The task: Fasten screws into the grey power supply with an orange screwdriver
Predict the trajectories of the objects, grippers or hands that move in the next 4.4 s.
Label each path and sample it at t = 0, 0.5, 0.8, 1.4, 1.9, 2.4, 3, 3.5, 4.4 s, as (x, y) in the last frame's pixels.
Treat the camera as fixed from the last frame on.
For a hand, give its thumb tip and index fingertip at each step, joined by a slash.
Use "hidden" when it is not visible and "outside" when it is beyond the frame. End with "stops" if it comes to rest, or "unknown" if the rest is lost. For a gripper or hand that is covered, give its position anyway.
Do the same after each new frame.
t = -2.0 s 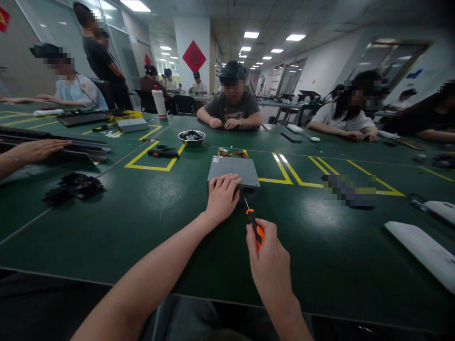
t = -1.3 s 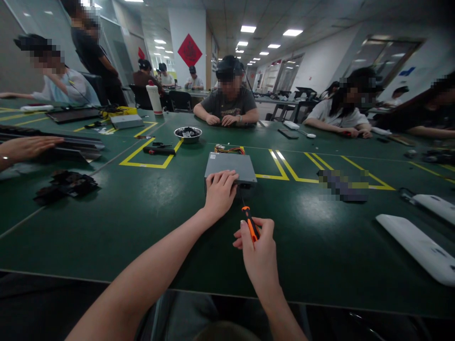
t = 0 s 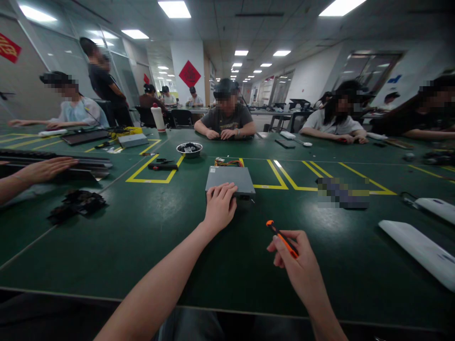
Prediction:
orange and black screwdriver: (275, 231) (270, 231) (270, 230) (270, 230) (269, 230) (268, 227) (263, 229) (265, 228) (260, 233)
right hand: (276, 236)/(279, 237) (270, 238)/(273, 235) (269, 237)/(273, 235) (269, 237)/(273, 235) (268, 238)/(273, 235) (267, 233)/(273, 231) (260, 234)/(263, 230) (268, 235)/(266, 225) (261, 232)/(258, 229)

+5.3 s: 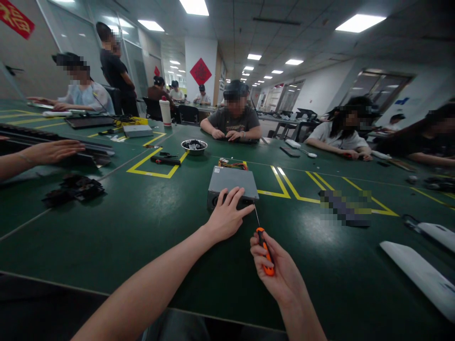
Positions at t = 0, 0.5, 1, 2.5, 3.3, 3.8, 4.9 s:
orange and black screwdriver: (262, 239) (260, 239) (258, 239) (264, 239) (264, 244) (253, 237) (252, 237)
left hand: (241, 216)/(253, 207) (243, 212)/(249, 200) (249, 206)/(249, 195) (252, 205)/(250, 196) (235, 205)/(242, 192) stops
right hand: (261, 237)/(258, 233) (261, 236)/(255, 231) (260, 236)/(253, 232) (265, 236)/(262, 233) (263, 246)/(257, 239) (253, 237)/(247, 233) (251, 240)/(251, 234)

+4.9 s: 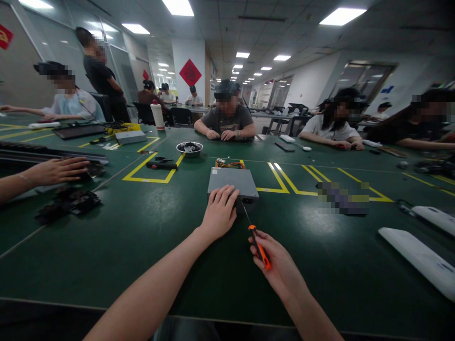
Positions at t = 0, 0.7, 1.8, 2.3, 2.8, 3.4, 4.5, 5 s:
orange and black screwdriver: (255, 236) (251, 228) (247, 233) (248, 233) (247, 231) (252, 228) (257, 229) (258, 229)
right hand: (254, 239)/(253, 233) (255, 249)/(242, 244) (250, 272)/(241, 250) (254, 267)/(242, 256) (252, 258)/(239, 252) (253, 247)/(245, 246) (257, 248)/(253, 239) (259, 238)/(259, 235)

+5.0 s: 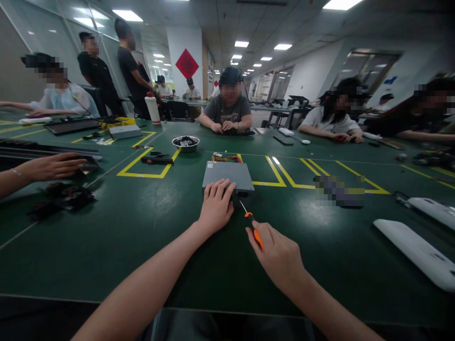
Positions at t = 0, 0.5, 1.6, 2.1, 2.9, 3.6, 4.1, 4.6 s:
orange and black screwdriver: (252, 223) (249, 226) (251, 227) (247, 229) (262, 230) stops
right hand: (253, 231)/(253, 228) (248, 231)/(249, 235) (253, 227)/(252, 230) (247, 226)/(246, 227) (263, 229)/(258, 230) (262, 229)/(256, 229) stops

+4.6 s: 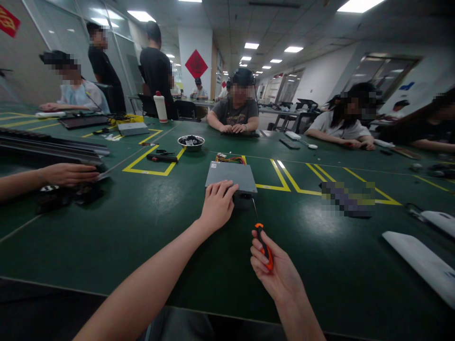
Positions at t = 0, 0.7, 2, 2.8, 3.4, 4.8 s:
right hand: (260, 234)/(255, 233) (261, 232)/(255, 228) (259, 229)/(250, 223) (259, 231)/(255, 227) (261, 230)/(256, 226) (257, 227)/(249, 222)

